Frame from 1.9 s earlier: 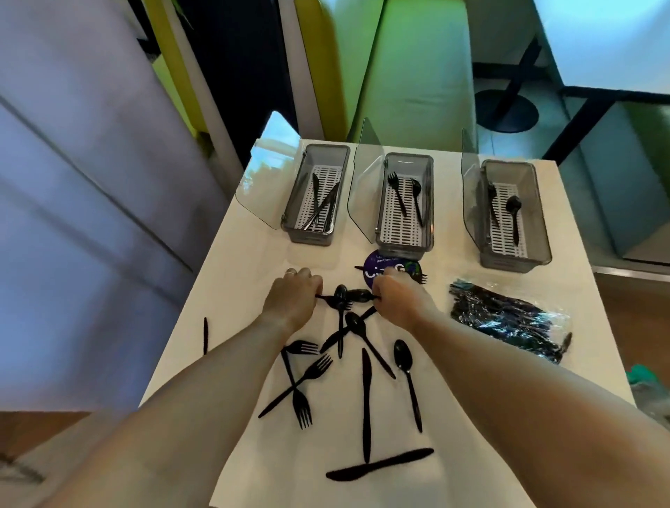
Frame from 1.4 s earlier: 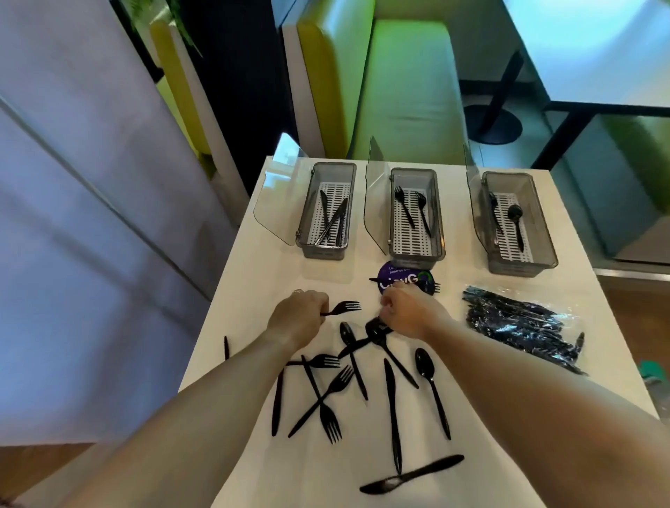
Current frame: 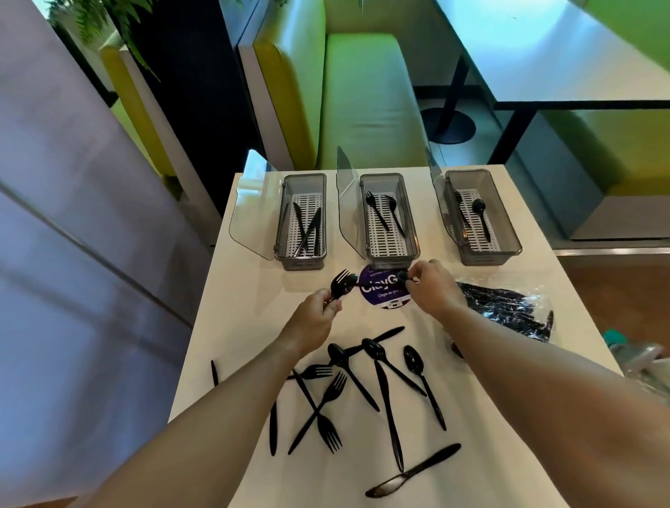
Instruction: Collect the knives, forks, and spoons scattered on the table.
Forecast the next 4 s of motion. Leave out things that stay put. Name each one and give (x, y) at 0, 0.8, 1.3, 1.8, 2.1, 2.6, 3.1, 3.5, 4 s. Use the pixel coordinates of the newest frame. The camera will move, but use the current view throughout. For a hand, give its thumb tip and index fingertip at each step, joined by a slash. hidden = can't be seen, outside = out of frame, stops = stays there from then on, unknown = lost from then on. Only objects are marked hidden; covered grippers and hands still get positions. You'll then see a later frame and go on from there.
black plastic fork: (389, 280) (351, 293) (336, 313) hidden hidden hidden hidden hidden hidden
black plastic spoon: (390, 364) (390, 364) (389, 373) (358, 329) (321, 316) hidden hidden hidden hidden
black plastic spoon: (352, 375) (352, 375) (352, 375) (352, 375) (352, 375) (339, 393) (332, 357) (339, 312) hidden
bunch of black plastic cutlery: (338, 287) (336, 284) (322, 308) (308, 302) (315, 301) (283, 309) (280, 311) (341, 297) (362, 308)
left hand: (337, 300)/(340, 306) (329, 293)/(339, 293) (318, 319)/(321, 329) (302, 319)/(308, 329) (314, 313)/(321, 322) (282, 323)/(286, 333) (279, 327)/(285, 336) (340, 308)/(348, 316) (359, 323)/(362, 332)
right hand: (408, 281)/(409, 276) (358, 295)/(355, 296) (370, 356)/(382, 340) (371, 317)/(366, 320) (336, 304)/(338, 300) (332, 349)/(341, 339) (338, 333)/(343, 330) (347, 308)/(356, 307) (419, 360)/(424, 345)

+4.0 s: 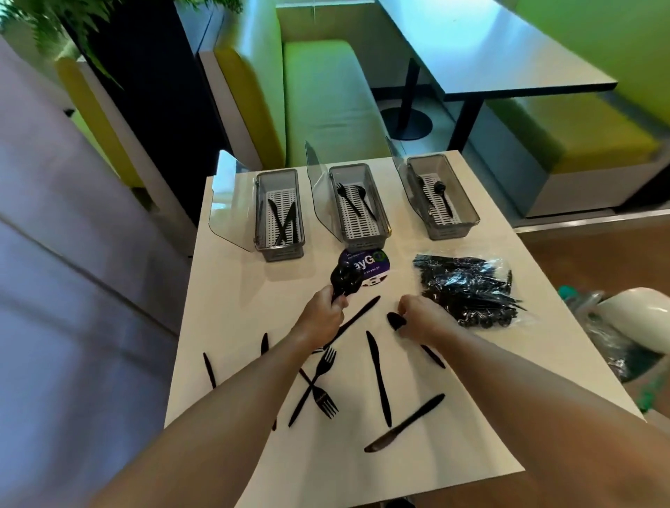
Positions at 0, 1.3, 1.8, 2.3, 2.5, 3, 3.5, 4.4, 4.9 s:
black plastic knife: (353, 319) (343, 342) (332, 302) (283, 311) hidden hidden hidden hidden hidden
black plastic fork: (289, 355) (289, 355) (289, 355) (289, 355) (289, 355) (294, 352) (313, 300) hidden hidden
black plastic fork: (313, 384) (313, 384) (313, 384) (313, 384) (313, 384) (318, 382) (347, 369) stops
black plastic fork: (313, 386) (313, 386) (313, 386) (313, 386) (313, 386) (303, 356) (292, 321) (328, 334) (291, 290)
bunch of black plastic cutlery: (343, 283) (269, 288) (262, 290) (254, 320) (245, 330) (236, 338) (255, 292) (294, 295) (251, 286)
left hand: (342, 297)/(346, 305) (271, 301)/(274, 311) (266, 304)/(270, 309) (264, 334)/(259, 338) (251, 345)/(248, 351) (241, 353)/(242, 360) (259, 306)/(261, 312) (301, 308)/(303, 319) (260, 300)/(264, 311)
right hand: (400, 326)/(403, 313) (358, 319)/(352, 318) (329, 307)/(329, 301) (278, 327)/(283, 327) (292, 367)/(304, 336) (309, 351)/(313, 343) (316, 306)/(322, 306) (298, 342)/(318, 344) (321, 271)/(321, 274)

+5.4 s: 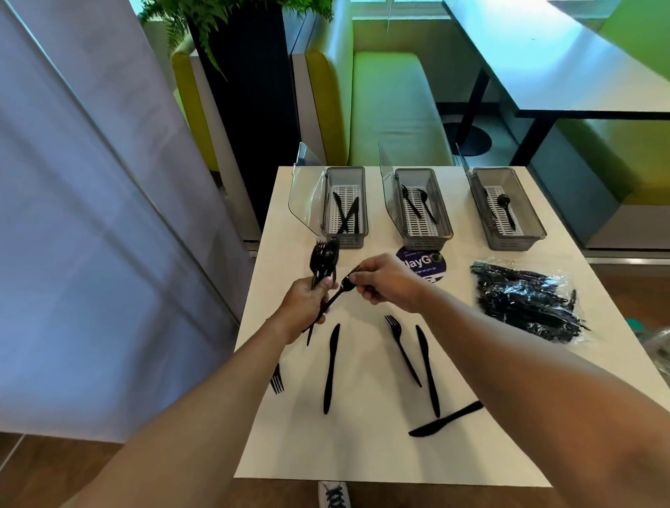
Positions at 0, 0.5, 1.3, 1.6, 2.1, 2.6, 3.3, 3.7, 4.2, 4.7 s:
black plastic fork: (403, 349) (403, 352) (342, 320) (331, 323) (284, 323) (269, 352) hidden hidden hidden hidden
black plastic fork: (337, 294) (328, 313) hidden hidden hidden hidden hidden hidden hidden hidden
black plastic knife: (331, 368) (331, 368) (329, 369) (323, 338) (284, 328) (264, 358) hidden hidden hidden hidden
black plastic fork: (276, 373) (276, 373) (276, 373) (276, 373) (276, 373) (264, 353) (380, 294) (450, 327) (458, 339) hidden
black plastic knife: (449, 418) (449, 418) (449, 418) (449, 418) (449, 418) (449, 418) (449, 418) (449, 418) (449, 418) (458, 430)
bunch of black plastic cutlery: (322, 266) (314, 288) (253, 320) (243, 326) (225, 333) (217, 334) (346, 279) (423, 295) (430, 327) (400, 347)
left hand: (329, 277)/(337, 288) (333, 300)/(323, 311) (268, 340)/(262, 353) (259, 343)/(254, 357) (242, 344)/(238, 356) (233, 346)/(234, 359) (361, 292)/(369, 293) (439, 324)/(436, 315) (439, 346)/(440, 352) (407, 366)/(407, 377)
right hand: (351, 278)/(352, 284) (376, 302)/(391, 305) (329, 334)/(343, 332) (320, 330)/(336, 329) (287, 326)/(290, 331) (272, 358)/(268, 356) (375, 273)/(363, 278) (432, 291)/(420, 294) (455, 326)/(449, 339) (474, 418)/(469, 422)

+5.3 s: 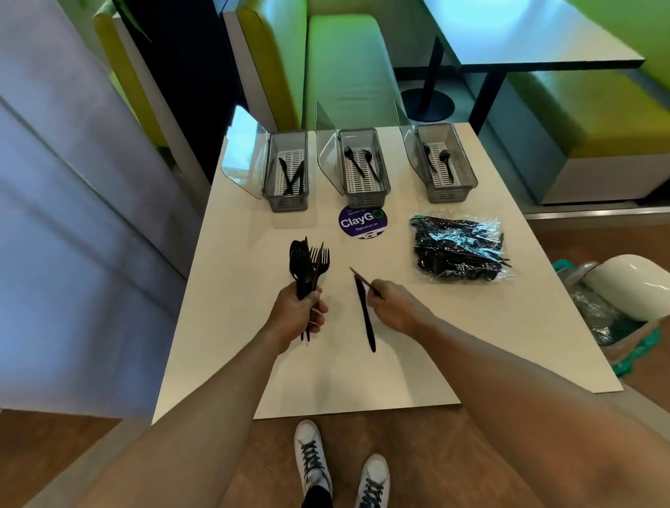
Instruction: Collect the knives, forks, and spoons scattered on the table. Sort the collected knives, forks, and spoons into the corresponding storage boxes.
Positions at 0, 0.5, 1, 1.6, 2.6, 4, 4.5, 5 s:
black plastic knife: (365, 313) (347, 285) (349, 223) (342, 115) (321, 107) (278, 162) hidden hidden
black plastic knife: (371, 286) (359, 277) (367, 223) (359, 137) (336, 135) (300, 181) hidden hidden
bunch of black plastic cutlery: (307, 274) (296, 265) (293, 234) (307, 173) (301, 173) (238, 168) (242, 160) (287, 137)
left hand: (316, 292)/(321, 295) (309, 279)/(311, 285) (306, 248)/(307, 254) (320, 190)/(320, 194) (311, 186)/(317, 197) (249, 176)/(258, 187) (256, 167)/(265, 177) (300, 144)/(309, 149)
right hand: (375, 294)/(372, 303) (359, 290)/(362, 288) (351, 220)/(352, 221) (337, 127)/(335, 142) (308, 137)/(308, 133) (279, 157)/(276, 157) (257, 104)/(253, 133) (305, 123)/(297, 125)

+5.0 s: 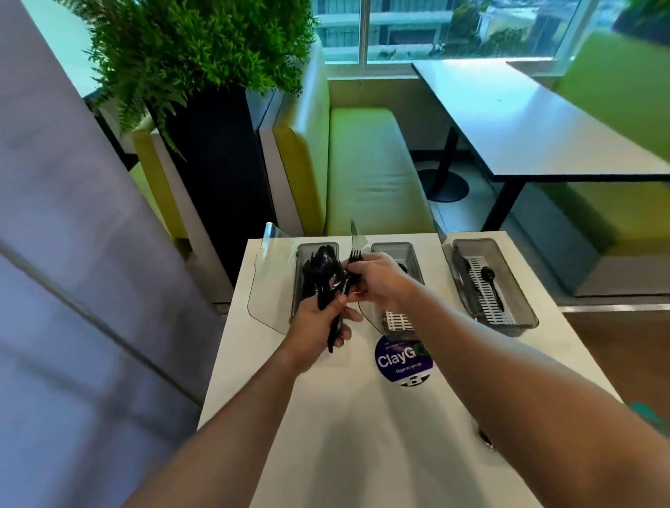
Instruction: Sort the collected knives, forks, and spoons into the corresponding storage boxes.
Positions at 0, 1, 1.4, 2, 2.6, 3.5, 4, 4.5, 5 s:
bunch of black plastic cutlery: (329, 283) (382, 283) (361, 275) (350, 271) (367, 273) (409, 276) (413, 283) (414, 285) (414, 276)
left hand: (344, 294)/(354, 298) (401, 300)/(411, 313) (381, 291)/(394, 304) (368, 284)/(380, 297) (387, 287)/(396, 303) (419, 286)/(428, 298) (423, 293)/(439, 310) (427, 297)/(431, 316) (418, 276)/(449, 302)
right hand: (349, 266)/(340, 269) (420, 259)/(410, 252) (424, 252)/(419, 243) (390, 268)/(383, 271) (403, 245)/(396, 248) (422, 274)/(416, 280) (458, 256)/(453, 252) (443, 240)/(442, 247) (422, 265)/(418, 271)

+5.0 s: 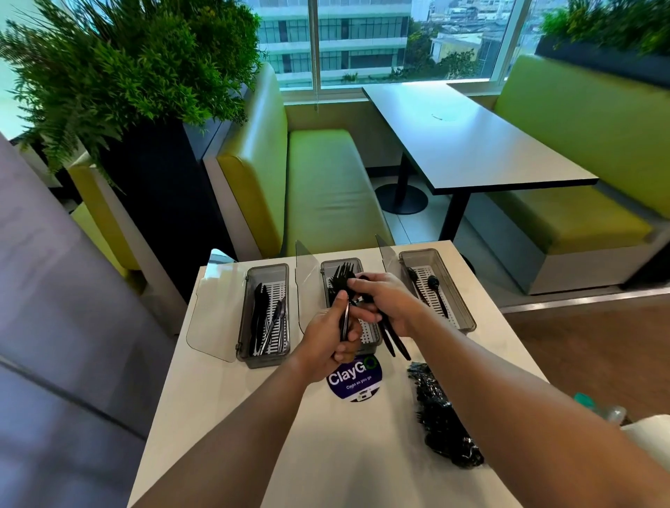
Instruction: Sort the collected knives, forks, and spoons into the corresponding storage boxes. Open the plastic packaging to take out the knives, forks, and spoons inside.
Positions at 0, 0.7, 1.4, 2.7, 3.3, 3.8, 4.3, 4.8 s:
clear plastic bag of black cutlery: (447, 418) (447, 418) (447, 418) (447, 418) (447, 418) (471, 415) (456, 421) (406, 462)
left hand: (345, 293)/(374, 315) (359, 298)/(373, 316) (340, 297)/(350, 312) (377, 301)/(378, 302) (428, 364)/(429, 369) (432, 398)/(417, 373) (399, 412)/(387, 390) (358, 428)/(350, 416)
right hand: (351, 281)/(348, 288) (361, 275)/(355, 277) (436, 258)/(429, 249) (439, 292)/(433, 288) (489, 349)/(480, 344) (491, 397)/(506, 373) (490, 392)/(482, 375) (432, 414)/(422, 402)

